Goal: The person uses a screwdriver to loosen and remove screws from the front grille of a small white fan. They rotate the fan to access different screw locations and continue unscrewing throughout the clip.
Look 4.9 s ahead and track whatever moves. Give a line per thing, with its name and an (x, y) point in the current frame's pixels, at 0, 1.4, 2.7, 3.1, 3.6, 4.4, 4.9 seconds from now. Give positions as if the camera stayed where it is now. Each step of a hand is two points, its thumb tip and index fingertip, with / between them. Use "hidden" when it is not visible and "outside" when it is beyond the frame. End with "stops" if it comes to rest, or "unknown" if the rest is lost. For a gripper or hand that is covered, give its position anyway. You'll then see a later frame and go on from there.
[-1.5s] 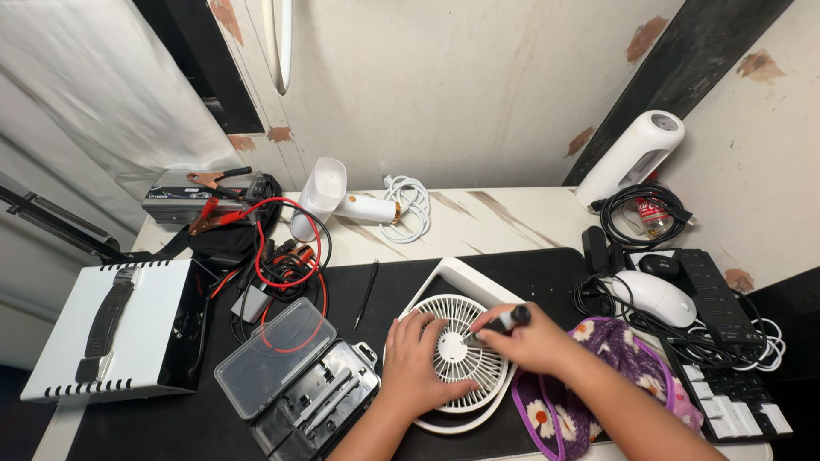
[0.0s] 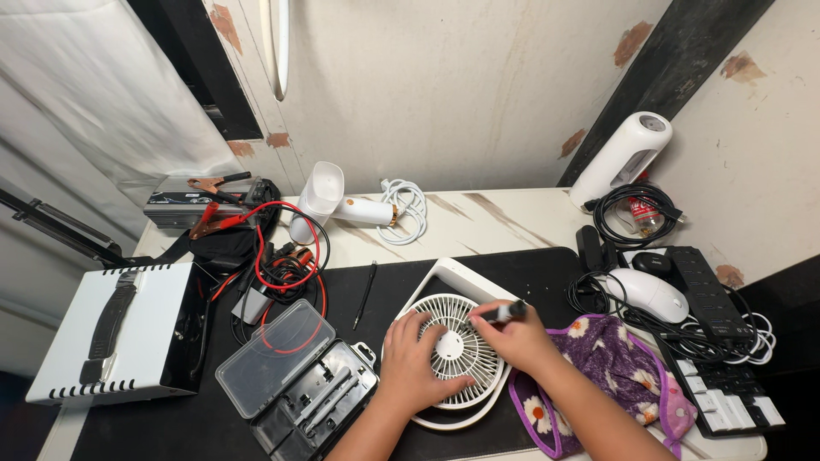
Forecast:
small white fan: (450, 347) (445, 339) (448, 329) stops
black and grey screwdriver: (500, 315) (516, 286) (518, 290) (508, 284) (517, 280) (511, 274) (489, 276)
left hand: (473, 385)/(442, 331) (462, 326)/(451, 306) (458, 323)/(461, 304) (483, 356)/(462, 301) stops
right hand: (476, 322)/(475, 317) (500, 286)/(498, 281) (500, 292)/(498, 290) (487, 282)/(487, 279) (498, 274)/(496, 272) (488, 270)/(487, 267) (477, 270)/(477, 267)

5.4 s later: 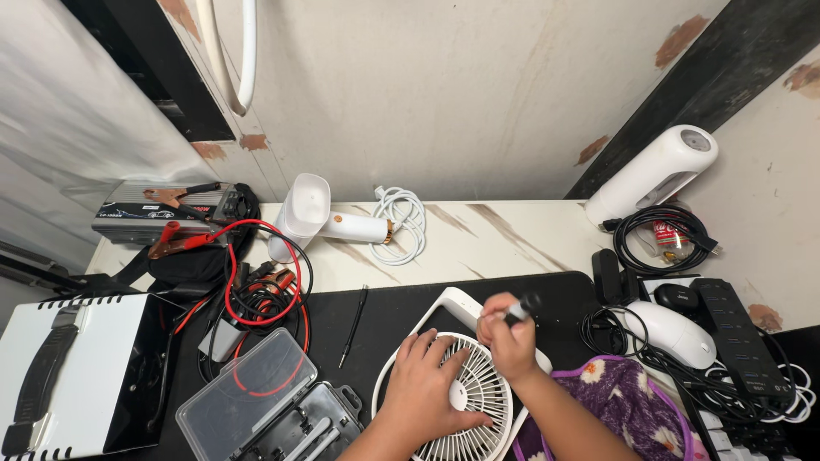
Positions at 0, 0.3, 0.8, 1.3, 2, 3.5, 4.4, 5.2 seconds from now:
small white fan: (452, 391) (452, 396) (454, 400) (451, 403) (450, 401) (443, 412) (450, 396) (451, 402)
black and grey screwdriver: (512, 315) (522, 292) (522, 292) (525, 309) (535, 318) (537, 340) (508, 329) (448, 374)
left hand: (486, 426)/(464, 354) (491, 425)/(473, 356) (478, 364)/(474, 354) (463, 351)/(458, 341) (443, 340)/(451, 340) (448, 460)/(380, 395) (401, 438)/(383, 429) outside/(369, 375)
right hand: (490, 309)/(489, 306) (497, 298)/(497, 291) (497, 299)/(498, 295) (512, 307)/(505, 321) (527, 311)/(512, 321) (526, 337)/(520, 351) (496, 326)/(494, 309) (425, 368)/(428, 390)

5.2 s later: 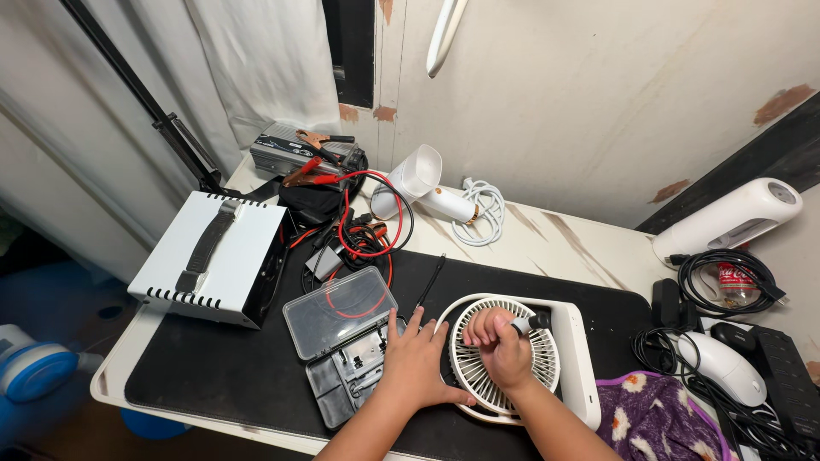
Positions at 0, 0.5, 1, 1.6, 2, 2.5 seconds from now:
black and grey screwdriver: (518, 327) (504, 327) (513, 338) (520, 351) (528, 369) (530, 395)
left hand: (470, 407)/(441, 321) (471, 403)/(442, 339) (470, 404)/(442, 338) (479, 306)/(456, 300) (489, 307)/(465, 308) (490, 305)/(468, 309)
right hand: (500, 317)/(495, 338) (490, 317)/(480, 327) (498, 318)/(492, 337) (499, 338)/(497, 359) (507, 350)/(500, 371) (510, 373)/(503, 390)

